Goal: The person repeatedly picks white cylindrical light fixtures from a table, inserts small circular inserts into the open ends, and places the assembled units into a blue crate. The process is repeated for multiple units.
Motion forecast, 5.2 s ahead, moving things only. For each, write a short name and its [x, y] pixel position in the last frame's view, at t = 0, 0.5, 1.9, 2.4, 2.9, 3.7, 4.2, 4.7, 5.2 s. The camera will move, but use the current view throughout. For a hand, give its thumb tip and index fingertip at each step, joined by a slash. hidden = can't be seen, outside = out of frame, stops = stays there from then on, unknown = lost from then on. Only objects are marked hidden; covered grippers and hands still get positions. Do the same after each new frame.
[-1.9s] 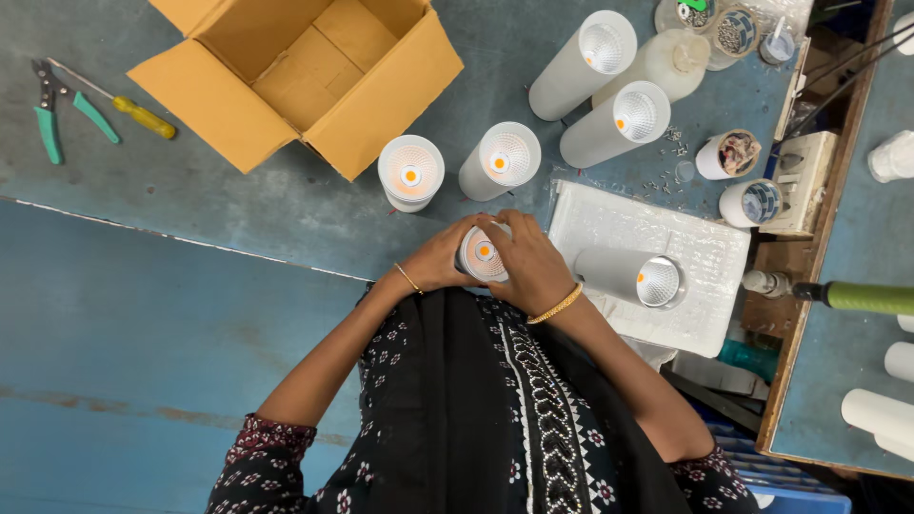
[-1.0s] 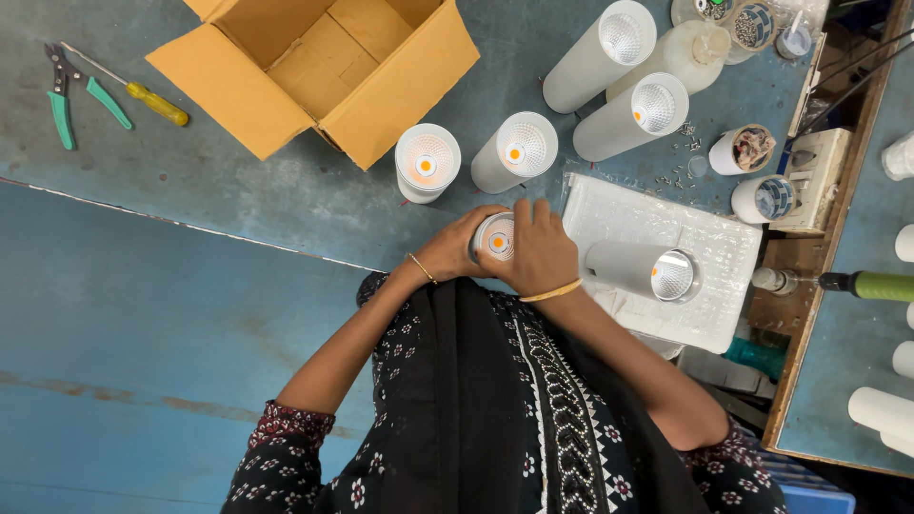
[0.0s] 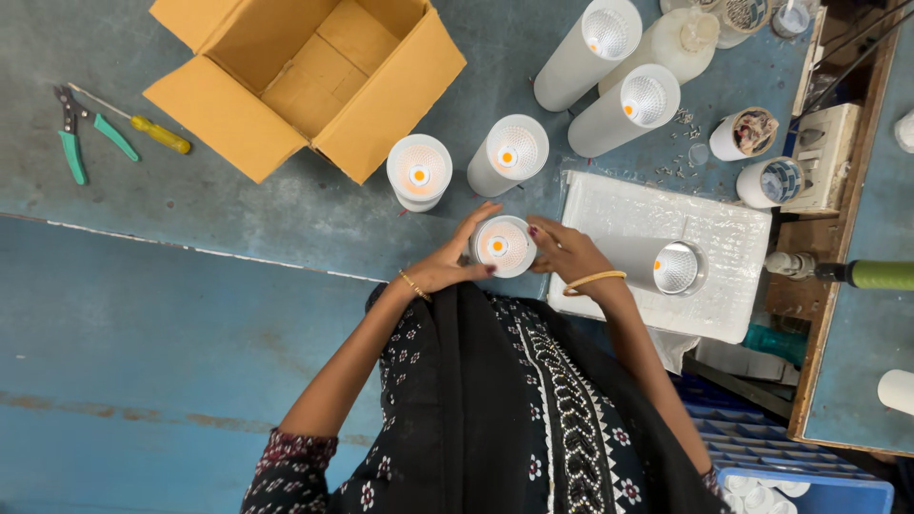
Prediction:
white cylindrical light fixture: [501, 247] [503, 249] [521, 253] [518, 255] [521, 253] [521, 253] [521, 253] [528, 248] [517, 241]
left hand: [498, 274]/[501, 208] [517, 225]/[511, 222] [535, 236]/[523, 231] [496, 246]/[495, 232] [496, 253]/[497, 225] [521, 220]/[530, 222] [528, 220]/[526, 232] [543, 258]/[525, 223] [540, 229]/[531, 214]
right hand: [532, 230]/[527, 222] [493, 278]/[518, 221] [508, 271]/[517, 234] [532, 264]/[535, 228] [549, 243]/[535, 226] [535, 276]/[536, 230] [543, 263]/[530, 230] [508, 278]/[522, 234] [515, 269]/[527, 224]

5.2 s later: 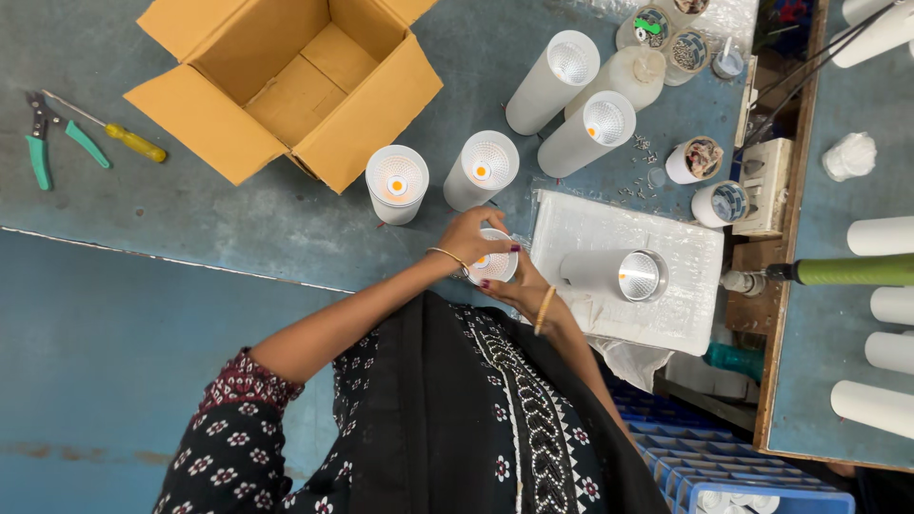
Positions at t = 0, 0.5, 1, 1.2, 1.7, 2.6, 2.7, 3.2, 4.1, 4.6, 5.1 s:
white cylindrical light fixture: [491, 258] [488, 252] [484, 254] [480, 253] [476, 251] [466, 255] [469, 253] [479, 251] [484, 250] [485, 254] [485, 263]
left hand: [513, 246]/[505, 233] [493, 221]/[500, 212] [487, 222]/[497, 223] [506, 230]/[495, 231] [479, 224]/[486, 223] [486, 235]/[472, 231] [487, 233]/[477, 225] [496, 230]/[483, 228] [477, 245]/[465, 219] [486, 233]/[465, 226] [476, 242]/[463, 239]
right hand: [490, 285]/[501, 243] [504, 271]/[506, 237] [510, 257]/[499, 237] [490, 279]/[503, 236] [495, 260]/[494, 237] [475, 273]/[489, 239] [474, 272]/[487, 238] [493, 268]/[499, 241] [508, 243]/[511, 249] [497, 270]/[505, 247] [500, 278]/[498, 256]

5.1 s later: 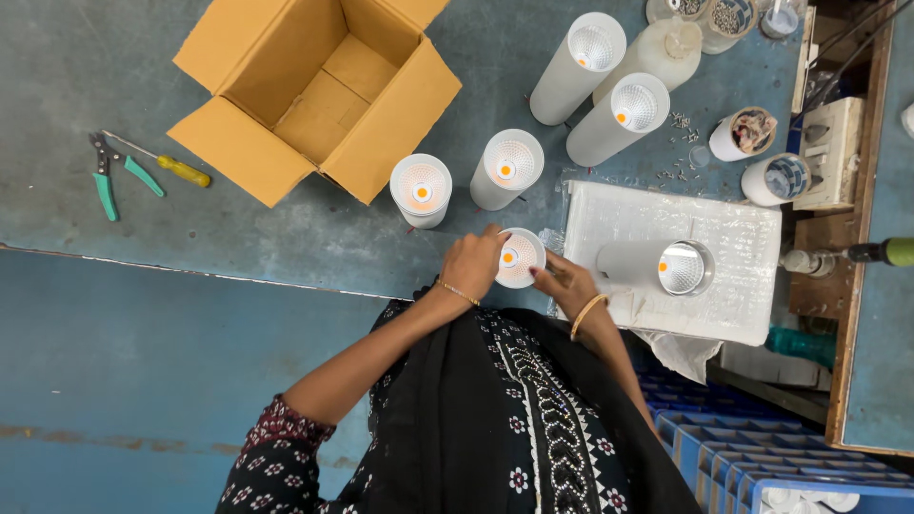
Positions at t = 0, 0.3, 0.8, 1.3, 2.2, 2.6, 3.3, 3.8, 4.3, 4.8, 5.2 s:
white cylindrical light fixture: [518, 258] [520, 258] [521, 259] [519, 257] [512, 257] [498, 253] [475, 240] [469, 239] [481, 249] [496, 258] [499, 253]
left hand: [508, 239]/[495, 236] [520, 239]/[498, 228] [515, 232]/[498, 230] [504, 243]/[497, 230] [510, 235]/[498, 223] [479, 225]/[477, 224] [459, 205]/[449, 209] [445, 214]/[445, 212] [451, 234]/[463, 224] [478, 238]/[470, 243] [512, 245]/[500, 244]
right hand: [535, 273]/[532, 250] [512, 277]/[527, 238] [525, 276]/[538, 241] [533, 271]/[530, 246] [519, 264]/[529, 247] [495, 266]/[502, 234] [483, 224]/[484, 219] [478, 224]/[472, 229] [488, 231]/[491, 241] [511, 262]/[506, 250] [501, 294]/[529, 214]

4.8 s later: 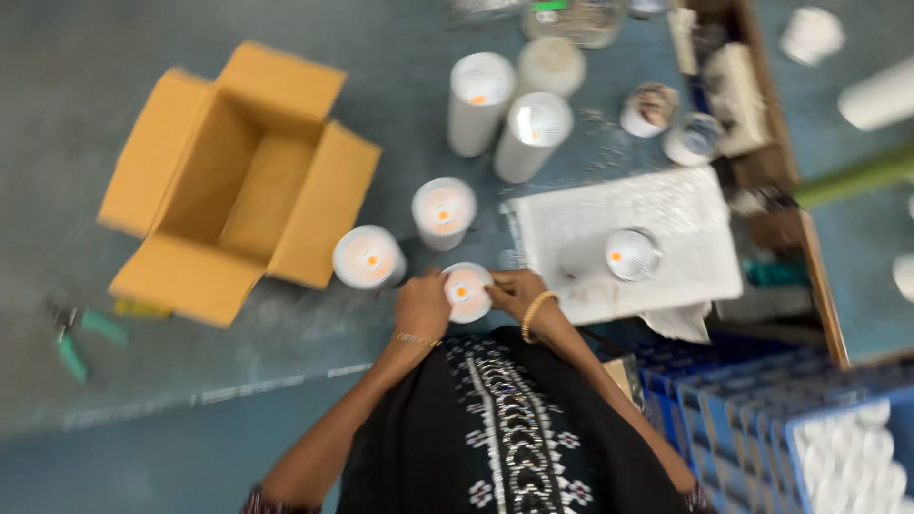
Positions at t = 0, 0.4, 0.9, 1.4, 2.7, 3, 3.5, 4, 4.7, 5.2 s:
white cylindrical light fixture: [466, 293] [453, 294] [508, 272] [525, 178] [498, 176] stops
white cylindrical light fixture: [610, 256] [610, 256] [610, 256] [610, 256] [561, 260] [498, 267] [482, 269] [483, 270] [488, 267] [504, 262]
white ring with clear lens: [641, 253] [641, 253] [641, 253] [641, 253] [641, 253] [641, 253] [641, 253] [598, 249] [561, 235] [529, 266]
open cardboard box: [240, 183] [240, 183] [263, 185] [273, 182] [144, 211] stops
left hand: [447, 275]/[442, 282] [477, 275]/[466, 277] [272, 248]/[179, 264] [261, 249]/[209, 269] [143, 287]/[79, 300] [398, 274]/[405, 259] [467, 287]/[453, 246] [470, 322]/[451, 242] [491, 302]/[483, 235] [477, 272]/[486, 241]
right hand: [485, 288]/[478, 278] [484, 323]/[485, 240] [560, 283]/[562, 219] [555, 198]/[581, 136] [552, 287]/[586, 224] [489, 298]/[491, 234] [491, 278]/[524, 214] [570, 259]/[595, 221] [535, 275]/[573, 203] [518, 319]/[540, 208]

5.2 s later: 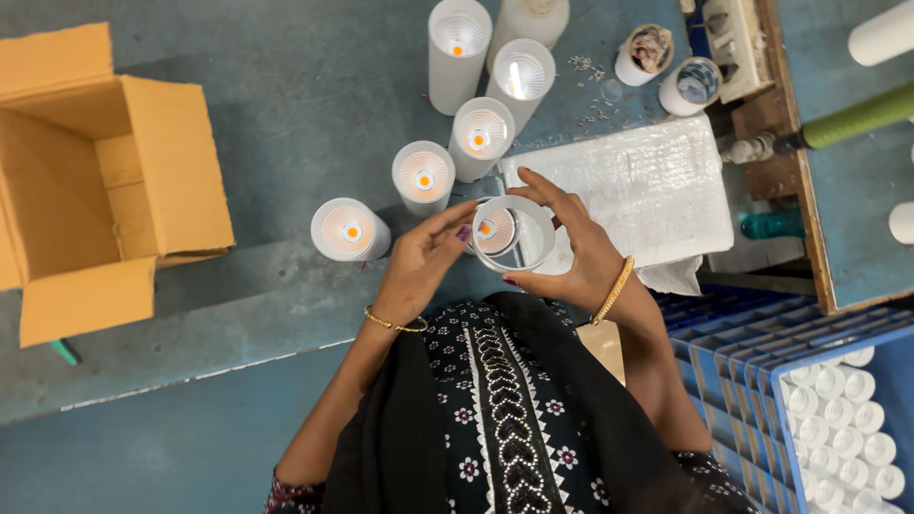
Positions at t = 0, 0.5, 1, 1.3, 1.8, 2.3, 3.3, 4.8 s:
white ring with clear lens: [513, 234] [488, 263] [478, 260] [473, 265] [507, 223] [499, 226] [502, 225] [507, 221]
left hand: [464, 239]/[472, 207] [469, 212]/[472, 225] [472, 234]/[472, 230] [473, 240]/[469, 233] [472, 269]/[459, 222] [516, 265]/[495, 198] [524, 260]/[505, 195] [520, 255]/[503, 194]
right hand: [506, 287]/[525, 170] [493, 310]/[486, 205] [490, 307]/[477, 208] [488, 312]/[475, 214] [516, 255]/[507, 185] [519, 265]/[493, 199] [534, 262]/[496, 201] [496, 233]/[547, 195]

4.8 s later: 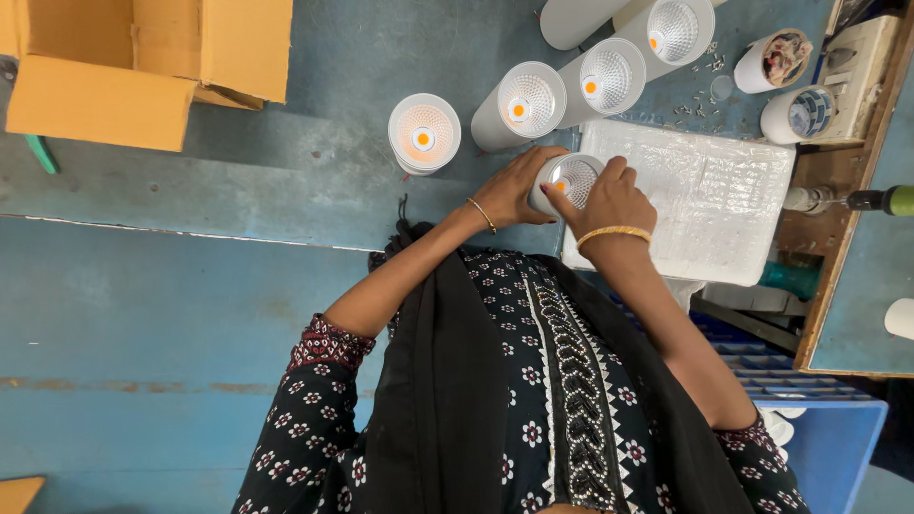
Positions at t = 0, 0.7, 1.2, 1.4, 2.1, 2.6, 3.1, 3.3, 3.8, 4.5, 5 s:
white cylindrical light fixture: [567, 187] [561, 185] [528, 182] [524, 190] [512, 200] [519, 201] [525, 202] [524, 203] [543, 197] [574, 189] [572, 183]
white ring with clear lens: [574, 186] [555, 181] [495, 184] [479, 198] [446, 226] [457, 238] [467, 245] [467, 247] [495, 233] [561, 194] [569, 185]
left hand: [555, 222]/[565, 154] [542, 217]/[552, 148] [498, 218]/[504, 152] [484, 225]/[493, 161] [471, 246]/[479, 179] [477, 255]/[479, 185] [484, 259]/[485, 190] [485, 258]/[484, 190] [505, 253]/[509, 184] [537, 180]/[548, 155] [558, 249]/[556, 149]
right hand: [546, 192]/[611, 173] [553, 211]/[595, 202] [500, 234]/[506, 228] [516, 193]/[521, 189] [514, 237]/[514, 236] [517, 254]/[517, 254] [524, 231]/[523, 233] [516, 220]/[516, 223] [541, 247]/[539, 251] [582, 196]/[589, 176] [553, 225]/[582, 147]

